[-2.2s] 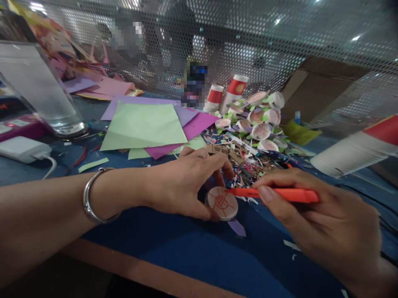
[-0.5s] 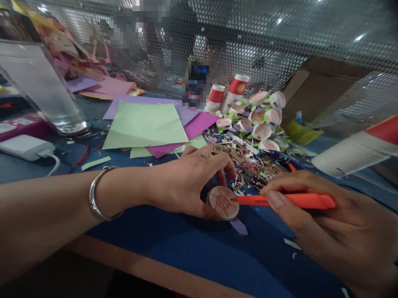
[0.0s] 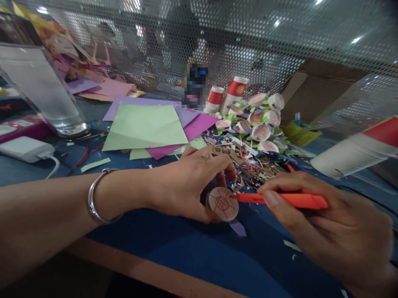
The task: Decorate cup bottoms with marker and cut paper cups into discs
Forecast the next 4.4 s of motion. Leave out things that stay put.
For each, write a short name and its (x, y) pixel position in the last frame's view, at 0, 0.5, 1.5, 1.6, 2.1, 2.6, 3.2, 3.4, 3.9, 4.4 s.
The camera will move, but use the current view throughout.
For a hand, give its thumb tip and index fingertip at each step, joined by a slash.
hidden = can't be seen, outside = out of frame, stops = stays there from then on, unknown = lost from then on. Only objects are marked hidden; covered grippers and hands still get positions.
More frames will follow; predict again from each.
orange-red marker: (280, 199) (283, 203) (291, 212) (295, 214) (293, 213) (296, 213) (295, 213) (301, 216) (302, 221) (298, 225)
cup-bottom paper watch with purple strap: (223, 204) (222, 204) (223, 200) (224, 200) (225, 200) (225, 200) (227, 199) (228, 198) (230, 200) (231, 203)
left hand: (219, 222)/(230, 184) (221, 221)/(229, 185) (215, 218)/(232, 183) (215, 214)/(232, 184) (216, 214)/(235, 188) (216, 212)/(235, 189) (219, 208)/(239, 190) (219, 205)/(239, 190) (221, 209)/(242, 192) (222, 216)/(245, 193)
right hand: (268, 190)/(264, 199) (270, 192)/(267, 201) (274, 201)/(269, 208) (281, 202)/(274, 212) (273, 203)/(268, 211) (279, 201)/(272, 208) (275, 204)/(272, 212) (278, 205)/(272, 211) (278, 206)/(270, 212) (275, 214)/(268, 216)

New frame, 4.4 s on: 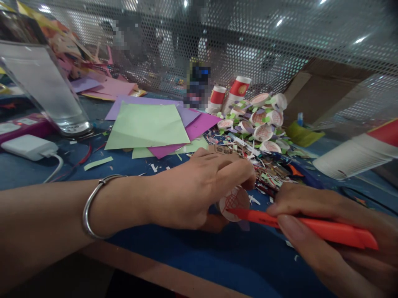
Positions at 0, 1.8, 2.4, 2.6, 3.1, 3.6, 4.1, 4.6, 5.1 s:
orange-red marker: (302, 226) hidden (301, 231) (305, 232) (305, 230) (310, 235) (305, 237) (311, 224) (311, 223)
cup-bottom paper watch with purple strap: (234, 204) (235, 206) (235, 206) (234, 205) (235, 211) (235, 207) (235, 206) (237, 210) (236, 213)
left hand: (224, 216)/(248, 193) (223, 220)/(249, 198) (222, 218)/(248, 195) (222, 219)/(248, 197) (222, 223)/(250, 202) (222, 221)/(250, 199) (223, 219)/(248, 197) (222, 222)/(249, 201) (224, 225)/(250, 202)

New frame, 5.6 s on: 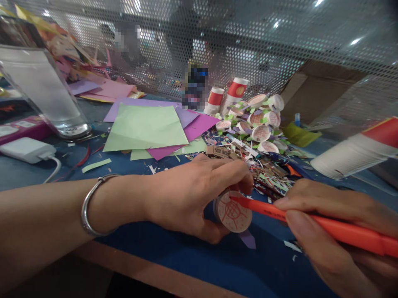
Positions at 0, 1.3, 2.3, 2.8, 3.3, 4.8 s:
orange-red marker: hidden (305, 226) (311, 228) (317, 212) (322, 197) (237, 211)
cup-bottom paper watch with purple strap: (234, 211) (234, 211) (238, 202) (238, 202) (217, 201) (211, 204)
left hand: (222, 225)/(246, 197) (225, 227)/(246, 197) (232, 213)/(258, 192) (231, 216)/(251, 187) (204, 211)/(232, 188) (195, 146)/(197, 146)

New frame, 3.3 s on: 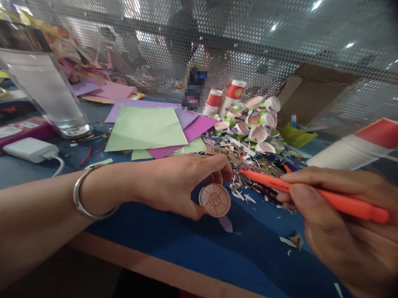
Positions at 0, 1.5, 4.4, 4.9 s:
orange-red marker: (312, 194) (235, 209) stops
left hand: (202, 207)/(228, 186) (194, 146)/(196, 146) (223, 110)/(219, 109) (224, 100)/(227, 97)
right hand: (291, 185)/(282, 178) (235, 214)/(223, 196) unknown

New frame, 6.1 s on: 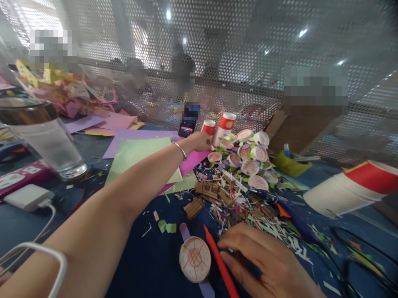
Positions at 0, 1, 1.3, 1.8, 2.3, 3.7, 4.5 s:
left hand: (212, 149)/(210, 145) (213, 149)/(211, 146) (206, 160)/(205, 160) (173, 205)/(175, 225) (205, 161)/(204, 150) (211, 187)/(215, 182) (170, 235)/(168, 230)
right hand: (228, 252)/(217, 253) (227, 250)/(216, 250) (228, 254)/(217, 252) (226, 259)/(216, 258) (226, 256)/(215, 259) (230, 276)/(222, 284) (244, 264)/(236, 262)

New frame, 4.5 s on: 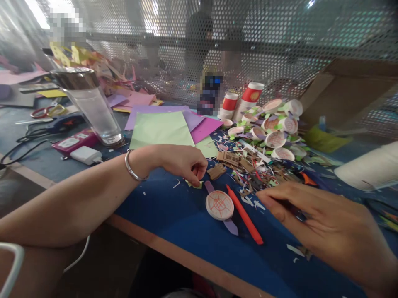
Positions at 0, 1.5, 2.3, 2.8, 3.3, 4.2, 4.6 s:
stack of green and purple paper sheets: (163, 129) (163, 129) (163, 129) (160, 128) (154, 125) (158, 123) (158, 123)
small green paper scrap: (189, 183) (199, 175) stops
left hand: (198, 186)/(196, 183) (197, 173)/(194, 167) (202, 155)/(203, 158) (200, 148)/(195, 130) (186, 139)/(187, 131) (219, 120)/(222, 120) (235, 121)/(227, 116)
right hand: (271, 200)/(262, 200) (297, 176)/(290, 177) (302, 180)/(289, 180) (293, 183)/(280, 184) (299, 187)/(282, 187) (291, 186)/(278, 191) (294, 183)/(281, 188)

